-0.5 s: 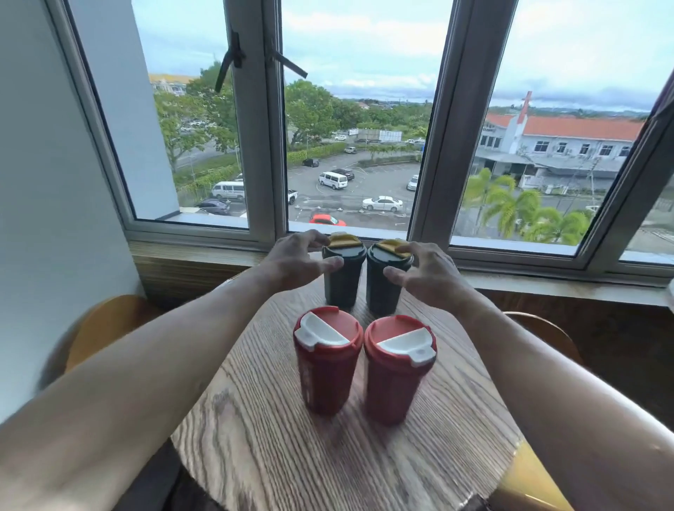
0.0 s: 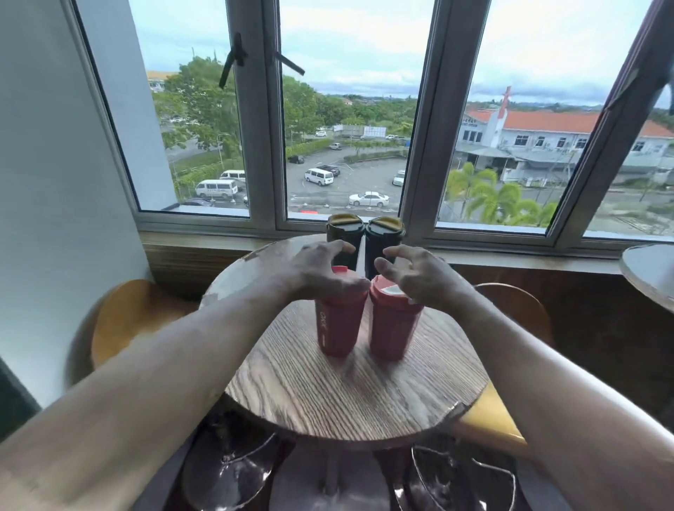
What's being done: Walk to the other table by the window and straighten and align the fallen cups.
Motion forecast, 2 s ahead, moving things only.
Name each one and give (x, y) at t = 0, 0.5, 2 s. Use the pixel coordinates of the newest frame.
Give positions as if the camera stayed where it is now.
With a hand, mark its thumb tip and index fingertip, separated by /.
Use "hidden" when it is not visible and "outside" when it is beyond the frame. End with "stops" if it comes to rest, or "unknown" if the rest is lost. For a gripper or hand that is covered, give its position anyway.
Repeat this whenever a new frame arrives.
red tumbler with white lid flap: (339, 314) (340, 315) (345, 273)
red tumbler with white lid flap: (393, 318) (391, 318) (383, 273)
left hand: (367, 282)/(354, 248) (355, 312)/(349, 272) (360, 266)/(352, 236)
right hand: (372, 261)/(380, 252) (371, 306)/(382, 279) (367, 262)/(388, 218)

